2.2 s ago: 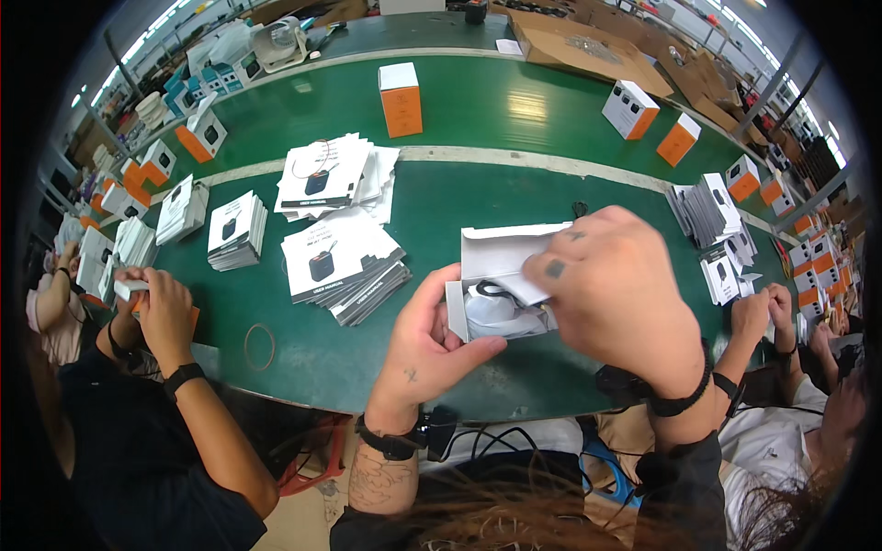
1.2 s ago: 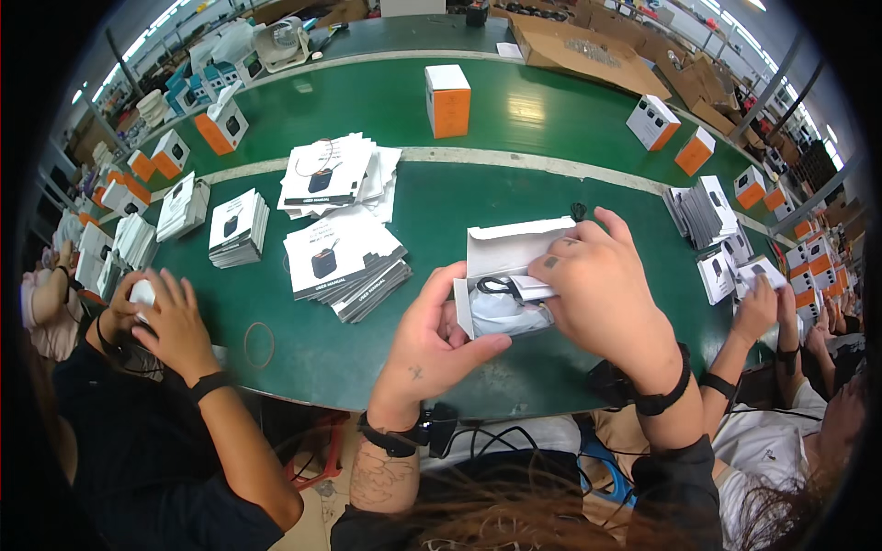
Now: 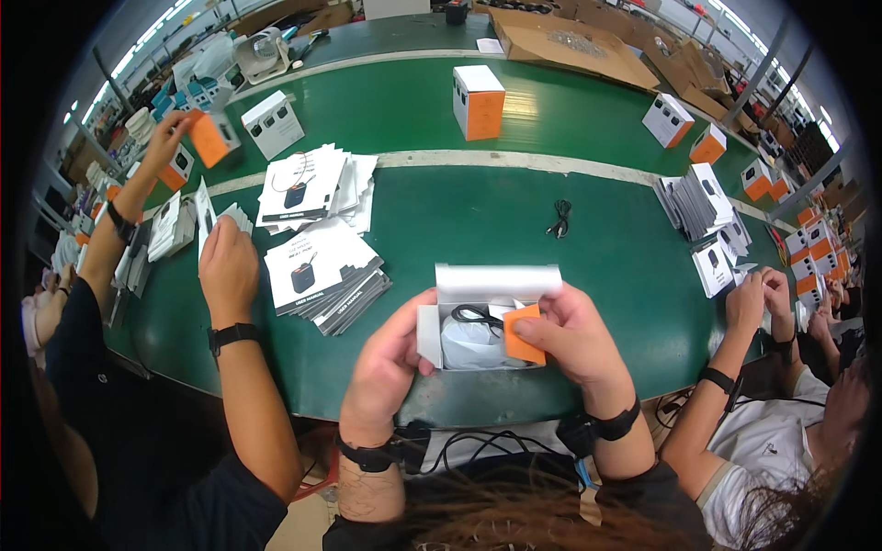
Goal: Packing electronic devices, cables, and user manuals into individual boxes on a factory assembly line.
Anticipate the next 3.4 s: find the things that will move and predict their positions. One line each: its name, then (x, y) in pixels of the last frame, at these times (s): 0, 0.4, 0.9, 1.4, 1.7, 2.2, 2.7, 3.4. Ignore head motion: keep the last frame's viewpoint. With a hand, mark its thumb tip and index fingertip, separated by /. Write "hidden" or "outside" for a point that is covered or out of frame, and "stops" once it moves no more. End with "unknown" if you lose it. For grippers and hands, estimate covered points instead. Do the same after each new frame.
white and orange product box: (485, 324) (479, 338) (481, 338) (496, 346) (486, 305) (502, 89) stops
left hand: (451, 353)/(443, 287) (458, 351)/(456, 311) (470, 389)/(473, 359) (474, 391)/(472, 344) (455, 383)/(444, 337) (463, 395)/(460, 370) (492, 388)/(500, 368) (495, 318)/(495, 324)
right hand: (525, 319)/(512, 281) (517, 352)/(502, 316) (527, 374)/(510, 358) (509, 414)/(498, 383) (476, 360)/(473, 317) (464, 361)/(452, 349) (470, 335)/(466, 340) (496, 312)/(489, 311)

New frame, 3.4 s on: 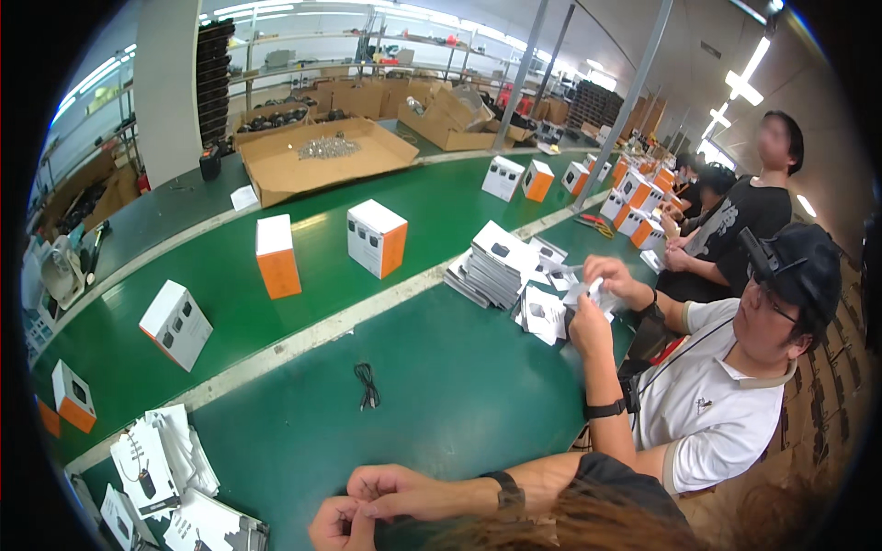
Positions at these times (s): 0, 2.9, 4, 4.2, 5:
right hand: (363, 508)/(358, 505) (374, 459)/(358, 465) (382, 466)/(361, 470) (384, 469)/(362, 472) (400, 491)/(370, 488)

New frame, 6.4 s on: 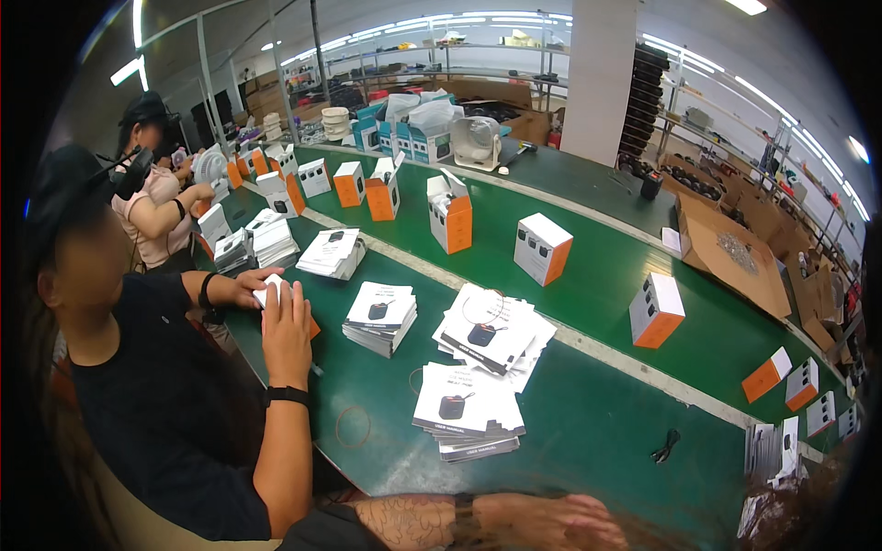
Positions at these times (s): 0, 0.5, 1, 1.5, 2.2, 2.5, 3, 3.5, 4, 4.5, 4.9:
white and orange product box: (543, 249) (543, 249) (543, 249) (543, 249) (640, 308) (586, 521) outside outside (632, 518) (683, 322) (710, 347)
white and orange product box: (449, 215) (449, 215) (449, 215) (449, 215) (449, 215) (449, 215) (449, 215) (449, 215) (449, 215) (449, 215) (624, 290)
right hand: (561, 544)/(565, 495) (560, 549)/(569, 496) (622, 516)/(598, 496) (650, 464)/(656, 455) (648, 308)/(660, 282) (652, 480)/(677, 443) (595, 499)/(594, 470) (609, 537)/(603, 484) (606, 538)/(636, 492) (689, 336)/(706, 307) (621, 311)/(652, 291)

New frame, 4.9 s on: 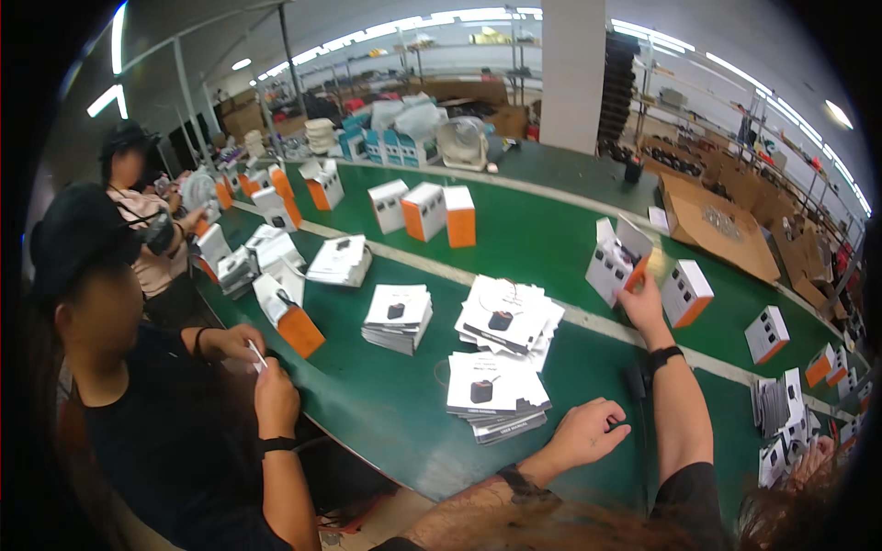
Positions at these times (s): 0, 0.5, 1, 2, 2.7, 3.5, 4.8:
white and orange product box: (617, 264) (630, 279) (646, 299) (618, 456) stops
folded white user manual: hidden hidden hidden (490, 372) (514, 540) (585, 519) (584, 509)
left hand: (626, 430)/(619, 418) (614, 408)/(607, 401) (610, 386)/(591, 367) (484, 398)/(444, 382) (496, 520)/(494, 499) (568, 550)/(582, 492) unknown
right hand: (613, 289)/(639, 268) (612, 299)/(663, 290) (642, 303)/(660, 295) (605, 485)/(631, 440) (585, 545)/(595, 538) (578, 538)/(587, 526) (586, 517)/(619, 498)

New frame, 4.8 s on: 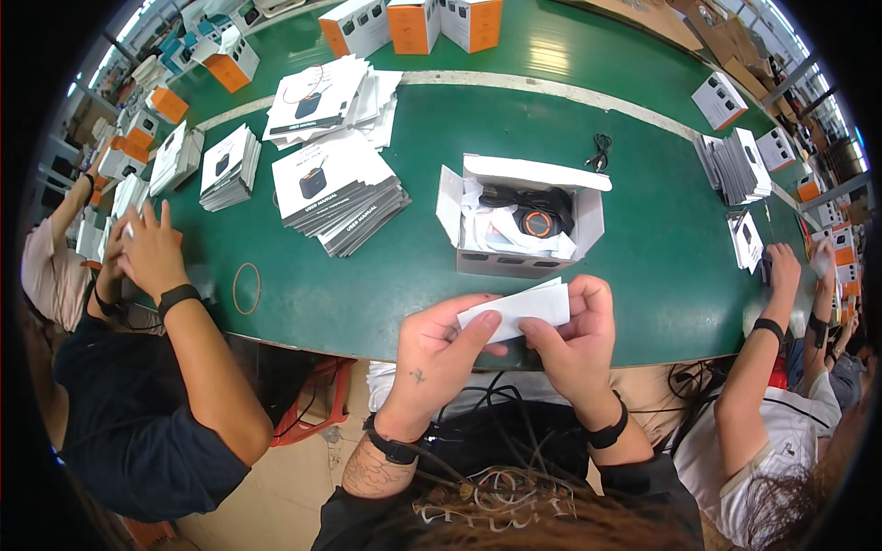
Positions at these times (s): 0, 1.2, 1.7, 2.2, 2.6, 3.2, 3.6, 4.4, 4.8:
folded white user manual: (515, 311) (520, 328) (539, 374) (549, 206) (533, 196) (561, 191) (553, 198) hidden hidden
right hand: (521, 322)/(560, 288) (531, 331)/(531, 325) (546, 365)/(542, 357) (604, 221)/(579, 200) (576, 219)/(580, 210) (604, 216)/(593, 200) (593, 220)/(587, 204) (546, 204)/(549, 194) (593, 183)/(603, 186)

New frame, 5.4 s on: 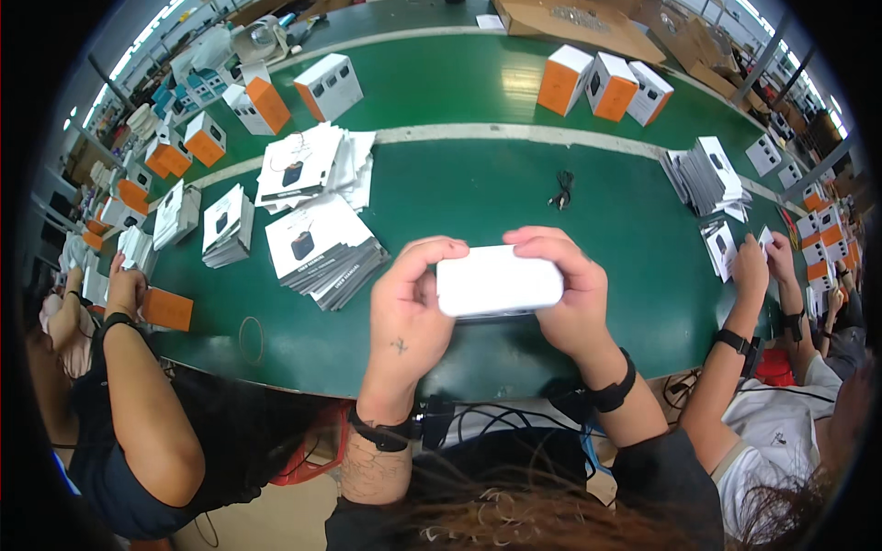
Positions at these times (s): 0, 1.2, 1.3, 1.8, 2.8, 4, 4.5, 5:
white and orange product box: (499, 281) (495, 282) (491, 284) (480, 148) (602, 45) stops
left hand: (460, 278)/(463, 252) (472, 314)/(482, 294) (469, 310)/(479, 290) (462, 331)/(461, 300) (472, 357)/(472, 327) stops
right hand: (516, 283)/(516, 244) (518, 316)/(506, 269) (514, 318)/(504, 268) (488, 204)/(487, 142) (442, 299)/(440, 296) stops

